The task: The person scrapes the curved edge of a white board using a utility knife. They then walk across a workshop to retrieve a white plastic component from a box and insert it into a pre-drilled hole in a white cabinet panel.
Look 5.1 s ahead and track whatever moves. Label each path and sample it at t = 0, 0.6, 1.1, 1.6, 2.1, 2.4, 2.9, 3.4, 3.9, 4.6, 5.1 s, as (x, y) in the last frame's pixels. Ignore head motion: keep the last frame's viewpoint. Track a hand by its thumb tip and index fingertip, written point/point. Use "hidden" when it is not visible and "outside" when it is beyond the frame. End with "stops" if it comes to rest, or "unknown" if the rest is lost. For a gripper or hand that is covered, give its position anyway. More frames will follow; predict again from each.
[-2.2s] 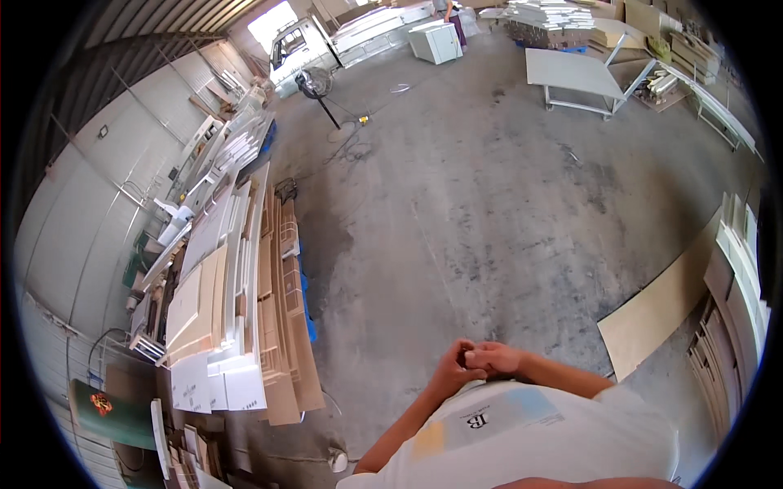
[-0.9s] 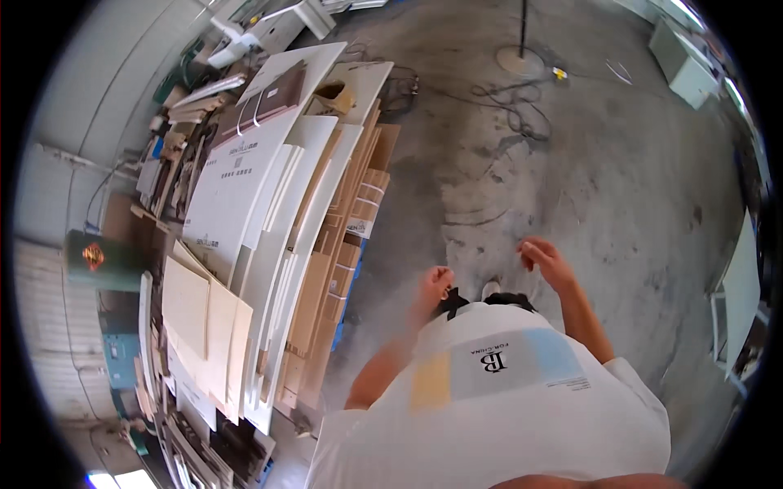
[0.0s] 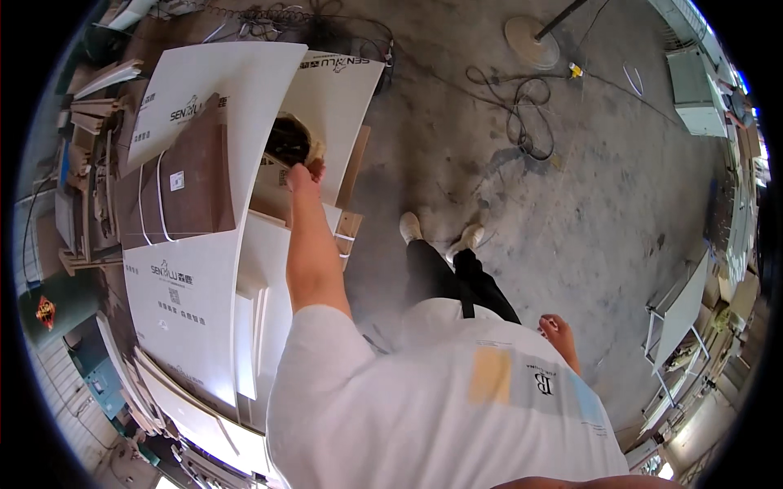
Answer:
small open cardboard box: (291, 143) (513, 179) (552, 187) (565, 174) (602, 207) (598, 204) (595, 230) (603, 249) (568, 236) (326, 185) (290, 178)
small white stick with blue wrapper: hidden hidden hidden hidden hidden hidden (689, 229) (690, 260) (684, 269) (653, 249) (630, 234)
left hand: (300, 158)/(311, 157) (444, 213)/(446, 185) (460, 214)/(464, 179) (465, 217)/(475, 193) (481, 222)/(496, 208) (480, 219)/(495, 206) (481, 221)/(494, 206) (485, 231)/(500, 211) (459, 228)/(474, 209) (314, 199)/(328, 195) (296, 179)/(309, 178)
right hand: (542, 321)/(541, 319) (563, 209)/(568, 192) (586, 214)/(592, 205) (544, 228)/(548, 228) (520, 190)/(517, 186) (525, 204)/(522, 195) (695, 242)/(697, 220) (696, 268)/(704, 243) (691, 273)/(702, 241) (664, 255)/(668, 229) (638, 243)/(641, 217)

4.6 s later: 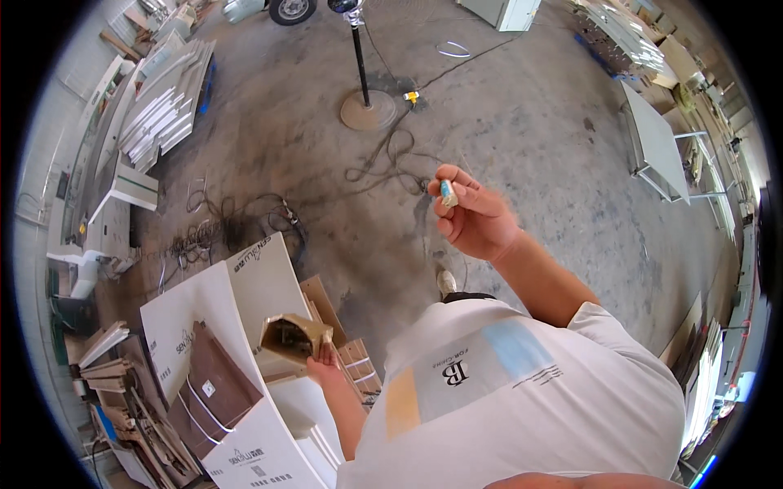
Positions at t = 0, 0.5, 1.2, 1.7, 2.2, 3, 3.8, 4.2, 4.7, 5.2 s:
small open cardboard box: (295, 339) (280, 351) (289, 319) (289, 319) (289, 319) (289, 319) hidden hidden hidden hidden
small white stick with blue wrapper: (448, 193) (438, 201) (505, 157) (538, 108) (548, 44) outside outside outside outside outside
left hand: (308, 354)/(316, 345) (292, 350)/(300, 344) (311, 317)/(323, 313) (388, 219)/(387, 224) (440, 121)/(439, 125) (456, 96)/(455, 101) outside outside outside outside
right hand: (461, 185)/(444, 170) (449, 198)/(433, 184) (503, 153)/(495, 146) (543, 105)/(538, 100) (560, 45)/(556, 44) outside outside outside stops

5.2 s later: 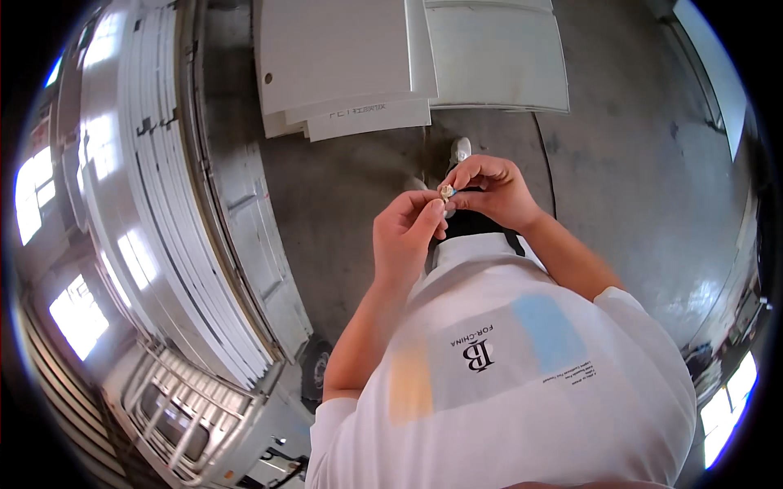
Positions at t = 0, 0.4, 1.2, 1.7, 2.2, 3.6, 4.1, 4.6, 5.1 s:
small white stick with blue wrapper: (447, 193) (419, 158) (416, 175) (443, 124) (446, 110) (447, 106) (445, 111) (464, 103) (456, 125)
left hand: (438, 202)/(443, 201) (411, 162)/(412, 163) (408, 175)/(406, 178) (384, 152)/(380, 154) (376, 130)/(374, 134) stops
right hand: (454, 204)/(462, 192) (419, 169)/(428, 158) (419, 169)/(418, 161) (444, 127)/(444, 125) (449, 110)/(451, 108) (448, 111)/(453, 107) (447, 119)/(453, 114) (464, 104)/(470, 103) (465, 119)/(454, 119)

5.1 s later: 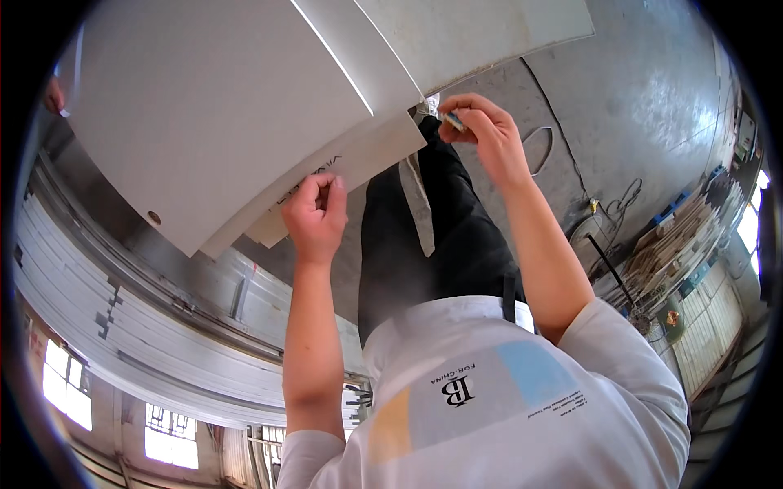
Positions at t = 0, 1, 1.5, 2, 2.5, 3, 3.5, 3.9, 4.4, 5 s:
small white stick with blue wrapper: (454, 121) (463, 142) (462, 137) (442, 132) (404, 116) (409, 111) (412, 110) (415, 110) (414, 109) (435, 106)
left hand: (340, 178)/(339, 185) (404, 132)/(408, 95) (429, 162)/(422, 168) (439, 150)/(430, 166) (391, 130)/(398, 154) (394, 139)/(400, 160) (399, 139)/(401, 160) stops
right hand: (463, 106)/(447, 113) (467, 139)/(458, 131) (465, 131)/(456, 124) (458, 110)/(440, 108) (407, 116)/(402, 118) (410, 113)/(404, 116) (421, 98)/(415, 115) (423, 111)/(416, 111) (416, 109)/(412, 110) (439, 89)/(432, 93)

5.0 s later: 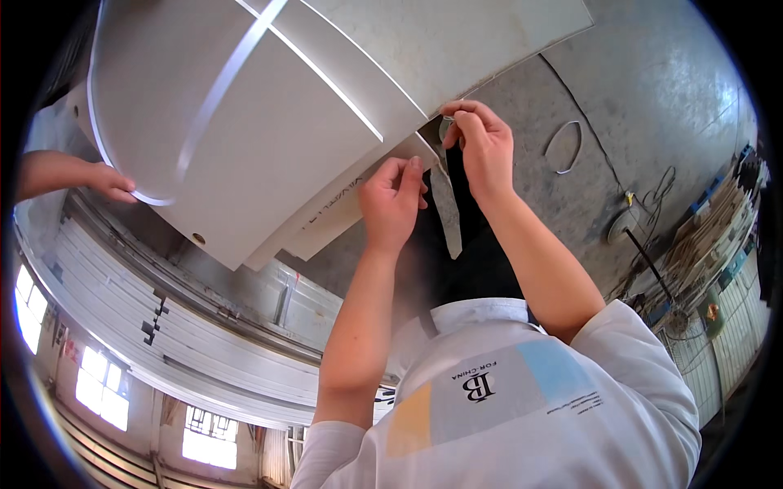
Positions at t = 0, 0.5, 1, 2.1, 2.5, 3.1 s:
small white stick with blue wrapper: (448, 121) (527, 119) hidden hidden (747, 147) hidden
left hand: (420, 156)/(423, 176) (419, 171)/(422, 187) (443, 177)/(432, 177) unknown
right hand: (449, 105)/(444, 108) (528, 121)/(516, 135) (654, 173)/(647, 185) (662, 161)/(657, 162) (748, 146)/(745, 143) unknown

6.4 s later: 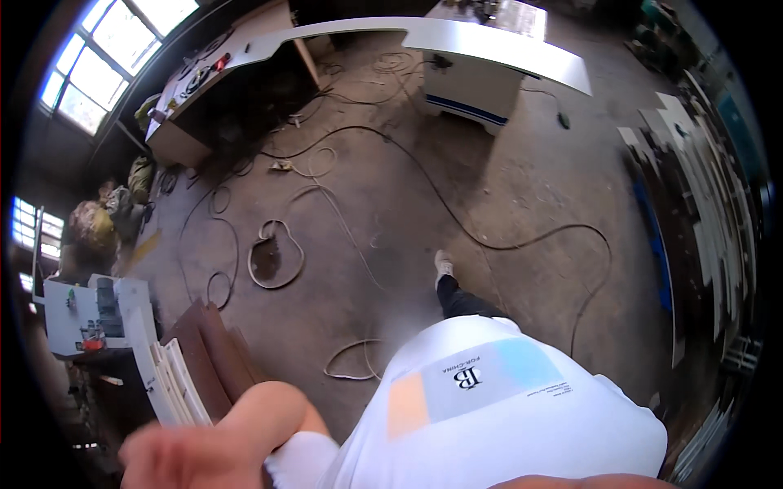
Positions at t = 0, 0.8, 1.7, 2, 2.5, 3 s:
small white stick with blue wrapper: hidden (401, 98) (306, 55) (297, 54) (294, 49) (295, 47)
left hand: outside/(171, 464) (304, 93)/(308, 97) (250, 61)/(244, 63) (251, 56)/(248, 60) (250, 50)/(249, 52) (250, 50)/(249, 52)
right hand: (533, 347)/(537, 347) (401, 100)/(402, 99) (305, 53)/(307, 55) (295, 53)/(298, 54) (291, 49)/(296, 49) (292, 49)/(296, 47)

